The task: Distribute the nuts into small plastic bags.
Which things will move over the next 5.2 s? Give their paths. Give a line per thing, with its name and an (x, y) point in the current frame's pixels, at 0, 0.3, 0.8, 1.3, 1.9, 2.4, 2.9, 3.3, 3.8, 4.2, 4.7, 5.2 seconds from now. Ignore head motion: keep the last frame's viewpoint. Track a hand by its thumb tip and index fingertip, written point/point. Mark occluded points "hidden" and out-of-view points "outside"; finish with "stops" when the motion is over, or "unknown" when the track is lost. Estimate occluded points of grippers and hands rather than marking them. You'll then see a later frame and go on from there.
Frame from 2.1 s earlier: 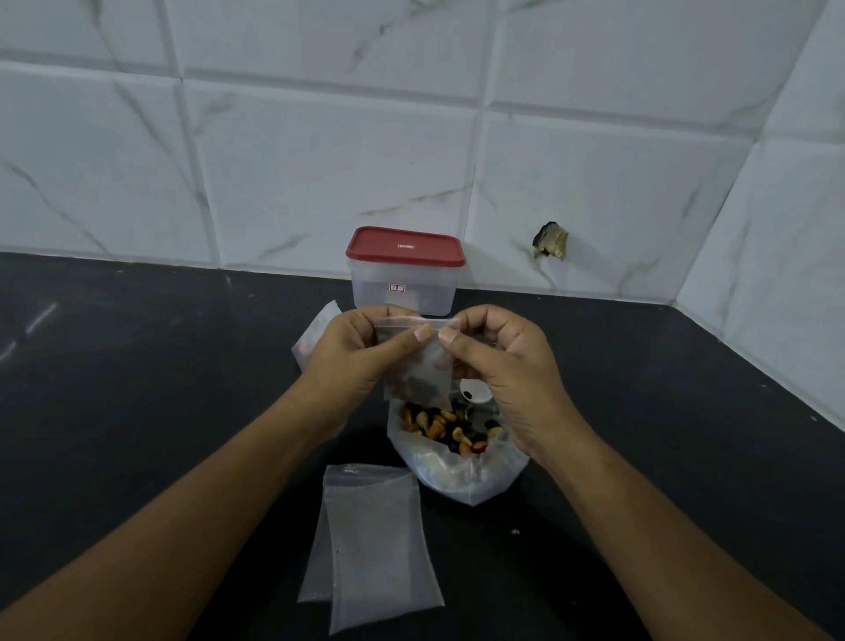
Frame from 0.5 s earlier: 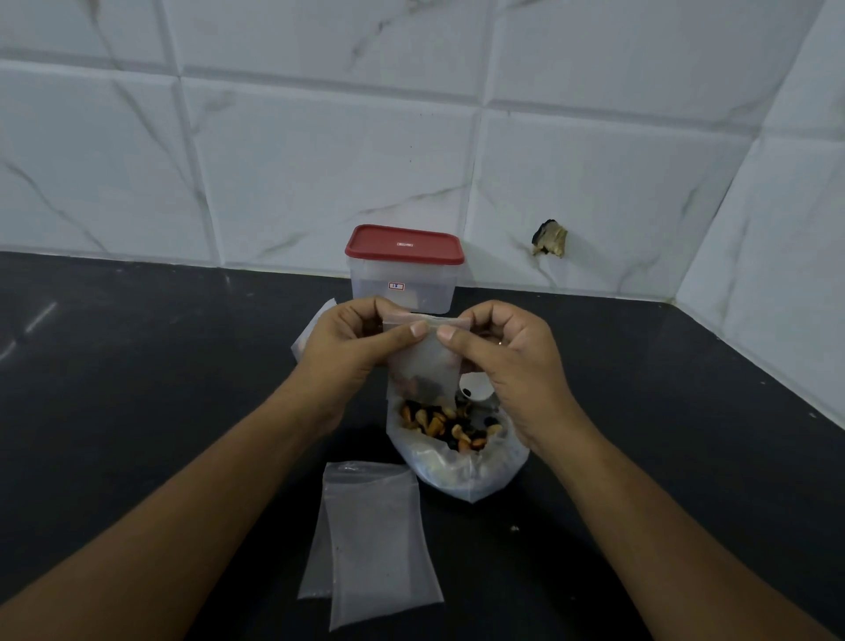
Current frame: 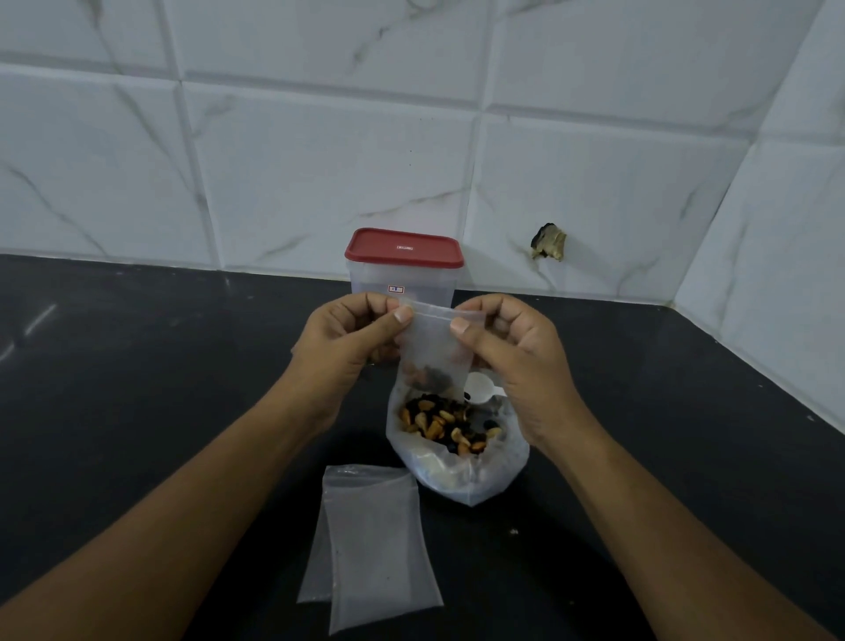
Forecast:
small clear zip bag with nuts: (437, 350) (443, 375) (428, 356) (401, 331) (343, 327) (350, 330) (349, 343) (354, 343) (311, 340) stops
small clear zip bag: (379, 552) (379, 552) (379, 552) (379, 552) (379, 552) (389, 553) (392, 553) (392, 554) (325, 455) (393, 382) (405, 348) (408, 345)
left hand: (405, 314)/(408, 318) (430, 334)/(434, 334) (406, 314)/(403, 321) (372, 291)/(377, 293) (322, 291)/(333, 275) (334, 329)/(326, 289) (346, 349)/(333, 320) (349, 348)/(347, 322) (345, 311)/(354, 302) (347, 286)/(358, 293) (422, 335)/(416, 349) (422, 334)/(416, 350)
right hand: (460, 326)/(459, 318) (437, 337)/(439, 340) (456, 332)/(456, 332) (463, 324)/(461, 323) (360, 424)/(371, 423) (336, 490)/(353, 465) (362, 487)/(362, 469) (369, 493)/(365, 493) (373, 411)/(368, 409) (436, 359)/(430, 353) (434, 345)/(427, 341) (436, 344)/(448, 334)

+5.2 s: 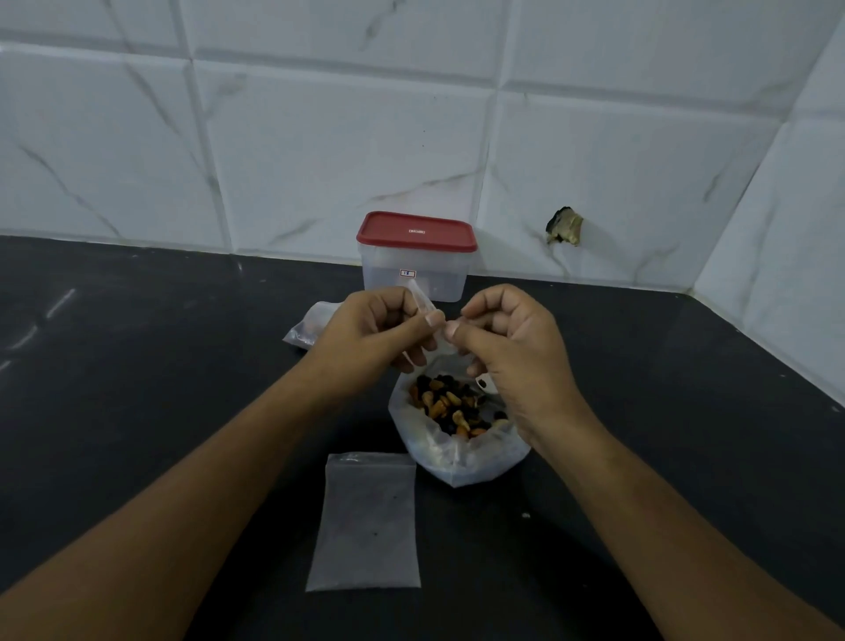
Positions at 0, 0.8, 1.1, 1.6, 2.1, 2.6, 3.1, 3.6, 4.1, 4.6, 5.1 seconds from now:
small clear zip bag: (421, 328) (444, 331) (449, 328) (427, 332) (420, 341) (414, 339) (417, 344) (407, 324) (406, 329) (407, 337) (409, 340)
white plastic measuring spoon: (487, 383) (487, 383) (487, 383) (487, 383) (487, 383) (487, 383) (487, 383) (487, 383) (516, 385) (523, 373) (504, 353)
left hand: (435, 316)/(429, 333) (456, 346)/(441, 360) (445, 324)/(440, 333) (439, 365)/(445, 290) (457, 365)/(457, 309) (457, 366)/(454, 313) (456, 370)/(454, 317) (446, 338)/(433, 306) (440, 342)/(430, 321) (444, 349)/(430, 326) (446, 354)/(429, 326)
right hand: (449, 327)/(461, 317) (467, 332)/(450, 313) (457, 317)/(457, 323) (451, 326)/(443, 337) (441, 331)/(432, 331) (441, 332)/(423, 321) (448, 345)/(417, 340) (481, 314)/(471, 317) (515, 388)/(556, 395) (523, 372)/(535, 366) (494, 334)/(496, 338)

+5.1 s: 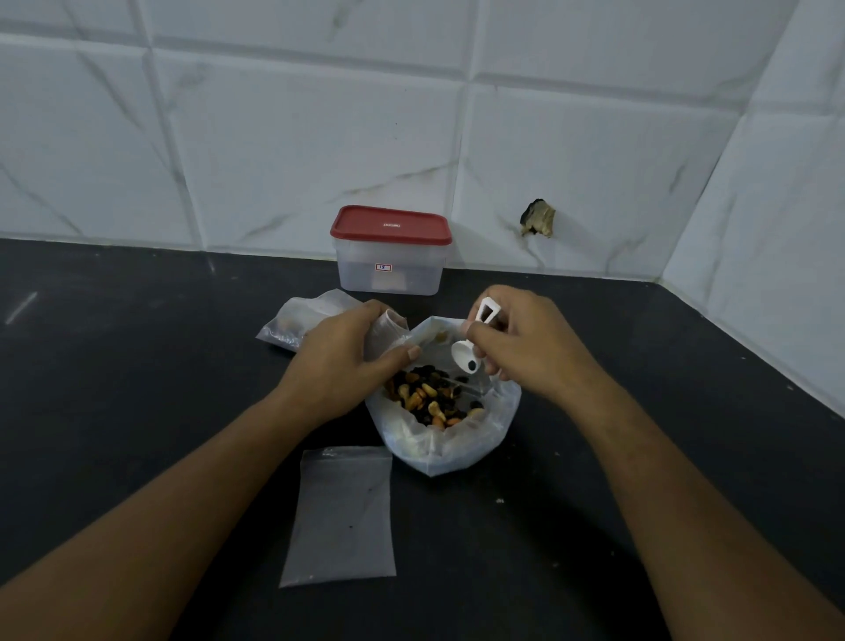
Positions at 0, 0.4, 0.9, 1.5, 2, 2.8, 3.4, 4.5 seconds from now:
white plastic measuring spoon: (474, 342) (461, 347) (444, 344) (461, 351) (465, 363) (461, 366) (453, 351) (430, 310)
right hand: (468, 325)/(470, 329) (457, 325)/(456, 339) (443, 340)/(437, 345) (457, 332)/(455, 343) (462, 338)/(459, 349) (455, 336)/(452, 350) (462, 326)/(450, 337) (450, 295)/(439, 303)

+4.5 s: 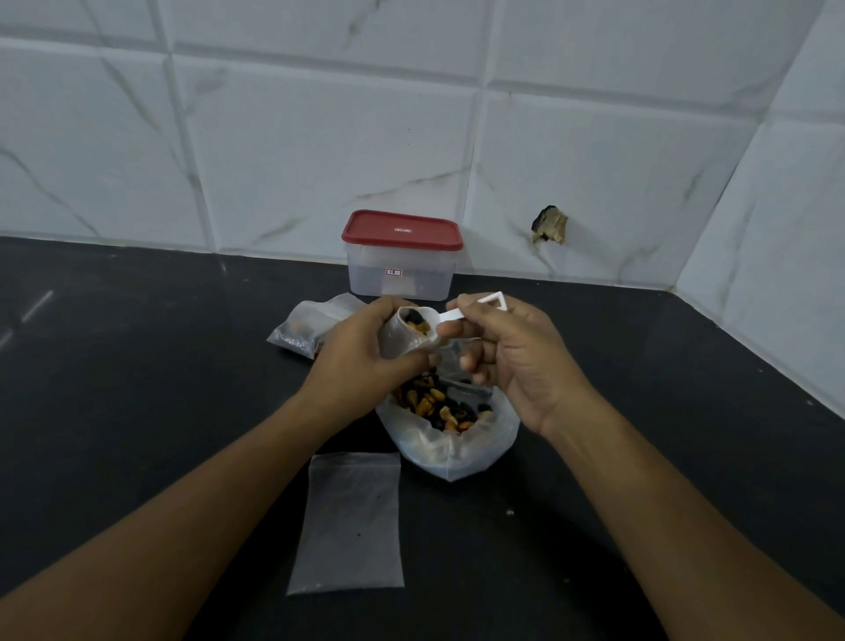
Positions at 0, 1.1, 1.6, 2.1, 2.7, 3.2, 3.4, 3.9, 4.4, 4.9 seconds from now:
small clear zip bag: (403, 337) (392, 337) (387, 340) (385, 336) (386, 337) (394, 343) (396, 346) (391, 345) (390, 340) (389, 337)
white plastic measuring spoon: (442, 317) (468, 314) (451, 348) (447, 362) (456, 363) (464, 328) (444, 324) (414, 338) (436, 317) (454, 351)
left hand: (436, 351)/(424, 313) (424, 352)/(411, 325) (405, 353)/(401, 326) (402, 347)/(399, 323) (410, 346)/(401, 320) (425, 357)/(411, 331) (429, 361)/(416, 332) (429, 355)/(416, 334) (429, 353)/(412, 319) (421, 351)/(410, 333)
right hand: (461, 302)/(450, 309) (483, 292)/(475, 305) (458, 343)/(448, 343) (465, 356)/(448, 358) (466, 344)/(459, 350) (484, 314)/(472, 317) (469, 313)/(454, 316) (428, 347)/(420, 339) (456, 314)/(444, 310) (459, 318)/(455, 337)

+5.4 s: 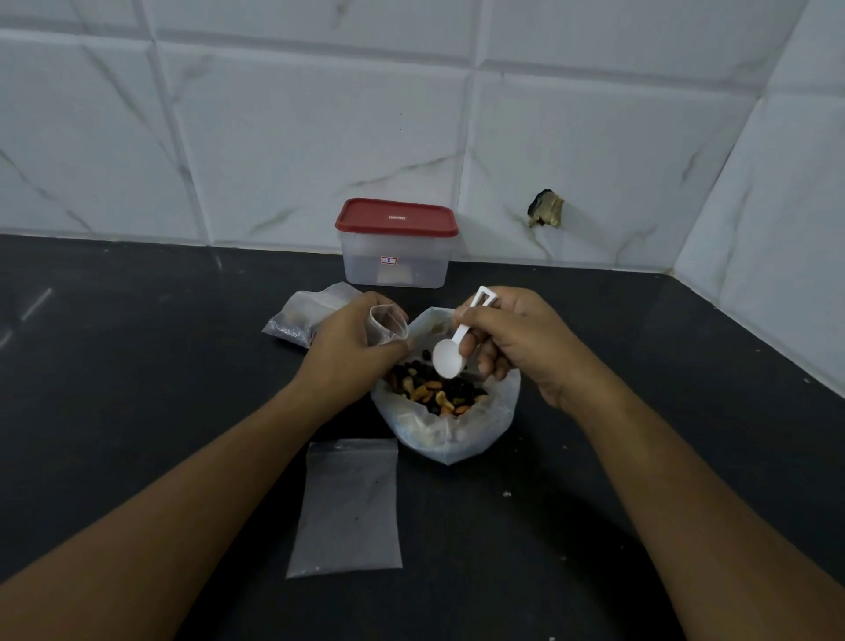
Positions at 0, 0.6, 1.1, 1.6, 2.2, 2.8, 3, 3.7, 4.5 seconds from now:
white plastic measuring spoon: (457, 341) (463, 350) (451, 352) (465, 321) (407, 326) (417, 308) (438, 297) (434, 342) (424, 355)
left hand: (406, 342)/(403, 318) (408, 344)/(404, 321) (405, 347)/(406, 321) (407, 340)/(402, 318) (419, 341)/(405, 322) (424, 337)/(409, 310) (417, 340)/(403, 316) (396, 337)/(391, 314) (397, 332)/(392, 315)
right hand: (461, 313)/(455, 324) (458, 324)/(458, 337) (456, 325)/(447, 342) (480, 296)/(469, 309) (423, 333)/(412, 327) (438, 309)/(428, 306) (459, 293)/(446, 291) (443, 348)/(433, 342) (433, 357)/(423, 354)

